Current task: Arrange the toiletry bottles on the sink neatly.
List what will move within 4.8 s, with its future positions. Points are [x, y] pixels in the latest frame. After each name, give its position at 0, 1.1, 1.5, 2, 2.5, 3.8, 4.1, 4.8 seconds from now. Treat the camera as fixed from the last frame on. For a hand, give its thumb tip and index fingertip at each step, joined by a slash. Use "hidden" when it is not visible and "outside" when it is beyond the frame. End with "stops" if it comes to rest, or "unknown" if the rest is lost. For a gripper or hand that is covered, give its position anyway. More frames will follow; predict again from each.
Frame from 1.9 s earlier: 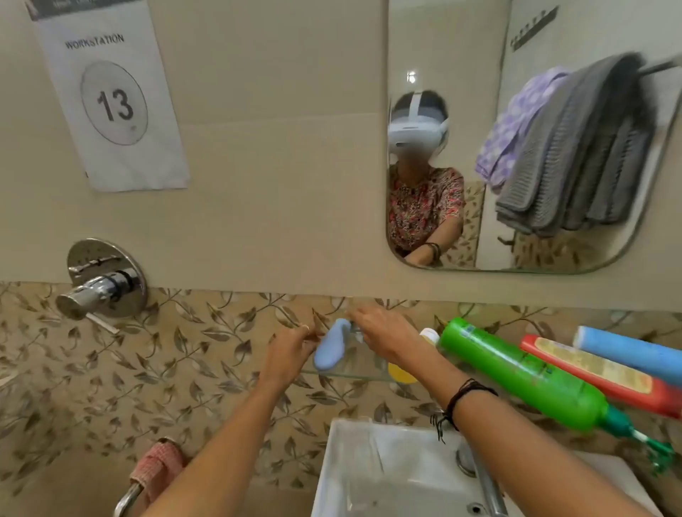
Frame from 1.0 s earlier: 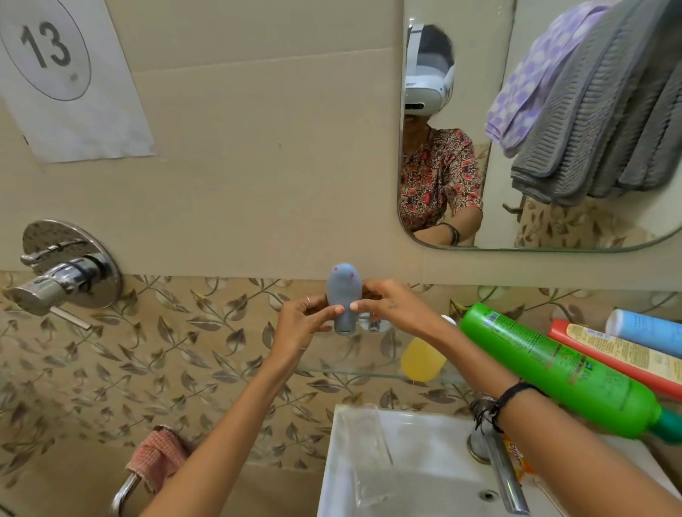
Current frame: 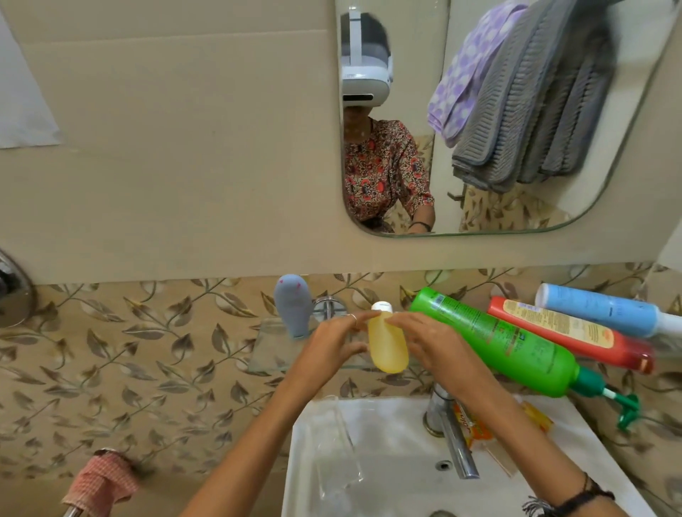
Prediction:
small yellow squeeze bottle: [387, 341] [353, 301] stops
green Vatika pump bottle: [501, 344] [501, 344] [498, 343] [508, 282] [426, 272] stops
red bottle: [570, 334] [570, 334] [570, 334] [570, 334] [570, 334] [579, 336] [582, 334] [530, 282]
left hand: [368, 343]/[380, 309] [356, 310]/[347, 300] [472, 367]/[494, 319] [488, 307]/[486, 267] [434, 283]/[429, 263] [543, 332]/[563, 304] [534, 318]/[560, 303] [520, 308]/[513, 273]
right hand: [412, 342]/[384, 314] [387, 315]/[384, 304] [502, 380]/[520, 371] [515, 323]/[526, 302] [426, 302]/[430, 263] [552, 355]/[556, 341] [554, 354]/[565, 343] [531, 299]/[542, 272]

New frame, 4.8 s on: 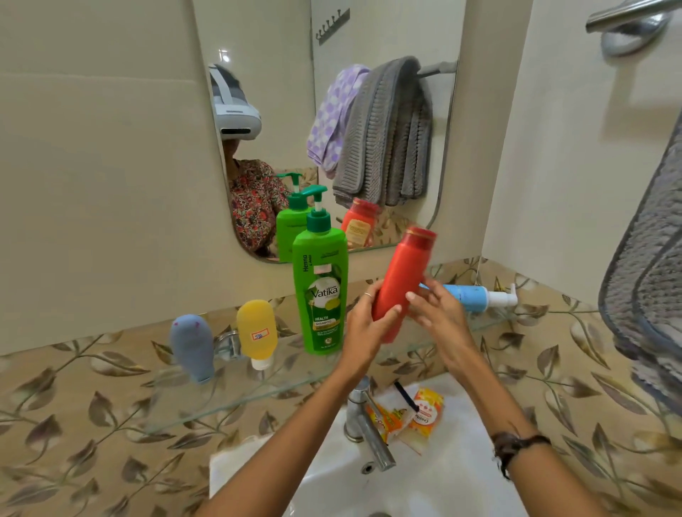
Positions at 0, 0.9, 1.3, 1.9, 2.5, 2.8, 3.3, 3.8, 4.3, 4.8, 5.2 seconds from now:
red bottle: [403, 282] [387, 277] [387, 277] [387, 277] [387, 277] [387, 277] [387, 277] [387, 277] [387, 277] [405, 273] [423, 269]
light blue bottle with white pump: [471, 298] [471, 298] [470, 296] [452, 270] [432, 277] [429, 278] [462, 273] stops
left hand: [400, 305]/[390, 278] [407, 302]/[396, 265] [448, 283]/[433, 290] [457, 294]/[440, 268] [437, 299]/[420, 272] [425, 310]/[407, 288] [459, 301]/[443, 285] [458, 300]/[444, 288] [414, 319]/[385, 300] [400, 312]/[386, 296] [420, 305]/[404, 289]
right hand: [406, 296]/[410, 273] [423, 305]/[426, 293] [465, 308]/[462, 307] [457, 281]/[461, 256] [436, 293]/[434, 270] [439, 311]/[441, 288] [464, 306]/[466, 288] [462, 305]/[463, 287] [423, 312]/[424, 292] [402, 314]/[404, 292] [422, 310]/[426, 287]

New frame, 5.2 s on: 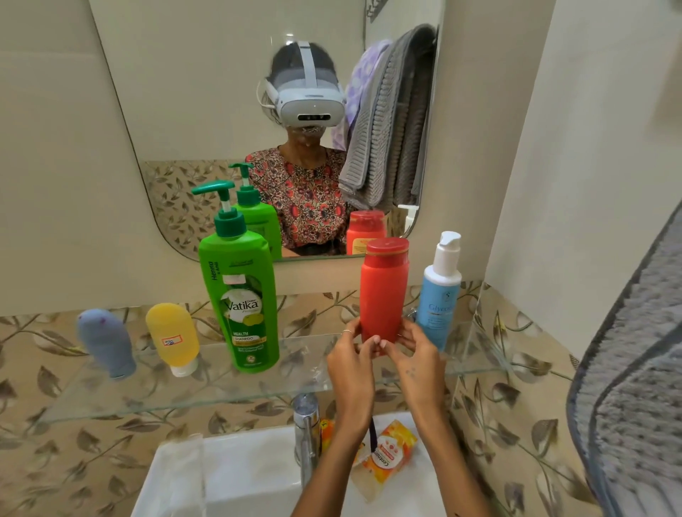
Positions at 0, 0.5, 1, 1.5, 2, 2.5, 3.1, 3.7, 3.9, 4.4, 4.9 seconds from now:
small lavender-blue squeeze bottle: [107, 341] [107, 341] [107, 341] [107, 341] [107, 341] [107, 341] [107, 341] [121, 341] [157, 339] [168, 334] [144, 353]
small yellow squeeze bottle: [173, 338] [173, 338] [173, 338] [173, 338] [173, 338] [188, 333] [225, 329] stops
green Vatika pump bottle: [241, 297] [241, 297] [242, 295] [297, 293] [288, 296] stops
red bottle: [383, 291] [373, 296] stops
left hand: [375, 334]/[363, 311] [360, 336]/[350, 314] [248, 349]/[225, 324] [295, 346]/[277, 321] [210, 372]/[201, 365] [181, 354]/[175, 334] [213, 348]/[204, 331] [113, 358]/[120, 352] [152, 365]/[154, 347] [163, 361]/[155, 342] [232, 417]/[234, 414]
right hand: [380, 339]/[394, 312] [378, 344]/[391, 322] [267, 354]/[282, 323] [307, 350]/[318, 325] [243, 365]/[242, 359] [195, 354]/[205, 335] [240, 351]/[257, 327] [130, 364]/[142, 346] [163, 364]/[175, 347] [185, 365]/[200, 342] [235, 421]/[234, 396]

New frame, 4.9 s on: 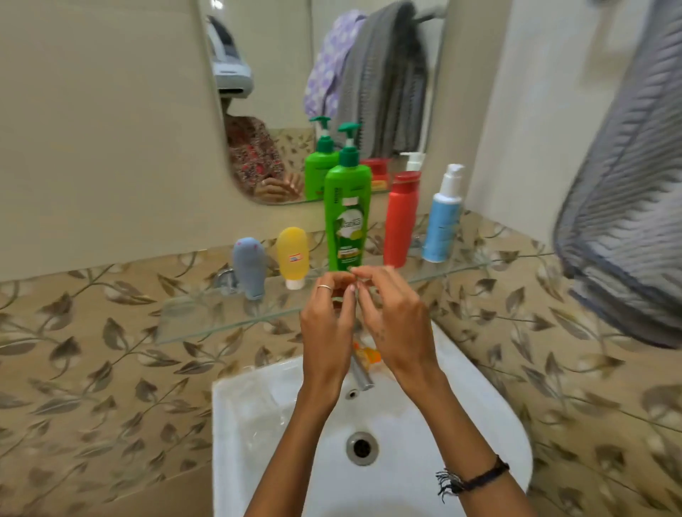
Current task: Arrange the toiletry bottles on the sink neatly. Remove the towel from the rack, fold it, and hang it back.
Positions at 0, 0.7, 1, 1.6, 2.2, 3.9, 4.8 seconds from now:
gray ribbed towel: [629, 197] [629, 197] outside outside outside [625, 473] [628, 488]
left hand: [353, 284]/[359, 278] outside outside outside outside [587, 429]/[554, 376] [655, 473]/[612, 420]
right hand: [359, 284]/[352, 271] outside outside outside outside outside outside

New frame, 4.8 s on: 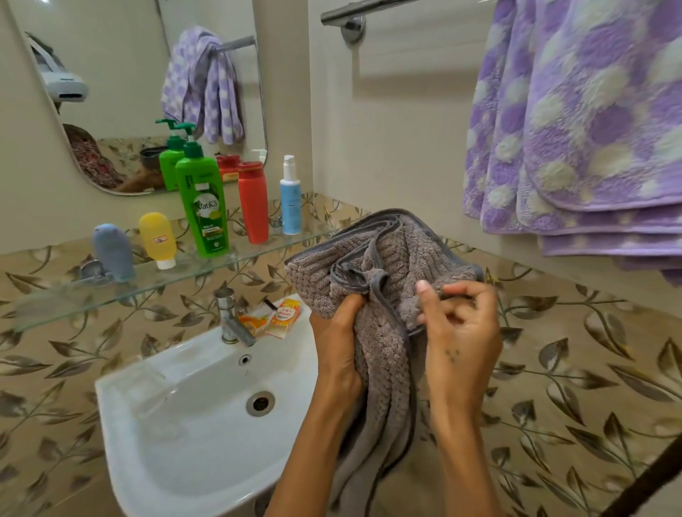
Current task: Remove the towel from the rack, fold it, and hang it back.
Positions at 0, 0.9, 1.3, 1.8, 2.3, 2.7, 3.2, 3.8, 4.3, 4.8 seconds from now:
gray ribbed towel: [382, 325] [354, 321] [364, 340] [353, 343] [363, 357] [349, 353] [365, 401] [407, 425] [399, 416] [404, 389]
left hand: [361, 293]/[355, 281] [335, 292]/[355, 303] [334, 290]/[355, 297] [342, 298]/[371, 311] [332, 291]/[366, 303] [321, 285]/[364, 291] [369, 295]/[370, 272] [387, 363]/[374, 366] [319, 364]/[323, 351] [273, 274]/[271, 267]
right hand: [420, 279]/[443, 289] [335, 292]/[351, 291] [381, 284]/[378, 280] [363, 295]/[357, 304] [404, 288]/[394, 306] [326, 306]/[343, 312] [416, 318]/[414, 339] [458, 319]/[449, 316] [470, 326]/[455, 313] [561, 304]/[550, 288]

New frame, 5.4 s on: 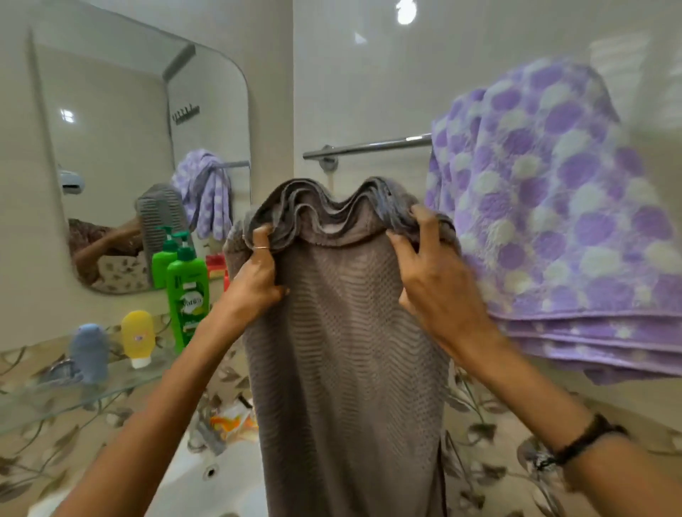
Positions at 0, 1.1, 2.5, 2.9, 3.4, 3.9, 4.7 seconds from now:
gray ribbed towel: [346, 346] [367, 207] [350, 242] [343, 243] [339, 241] [334, 244] [353, 234]
left hand: [286, 286]/[267, 226] [332, 136]/[337, 131] [317, 156]/[310, 145] [296, 171]/[312, 180] [309, 179]/[321, 186] [295, 166]/[308, 169] [319, 131]/[314, 141]
right hand: [421, 279]/[401, 240] [382, 117]/[369, 110] [383, 186]/[424, 153] [372, 205]/[411, 184] [357, 212]/[392, 184] [352, 215]/[361, 207] [413, 112]/[435, 81]

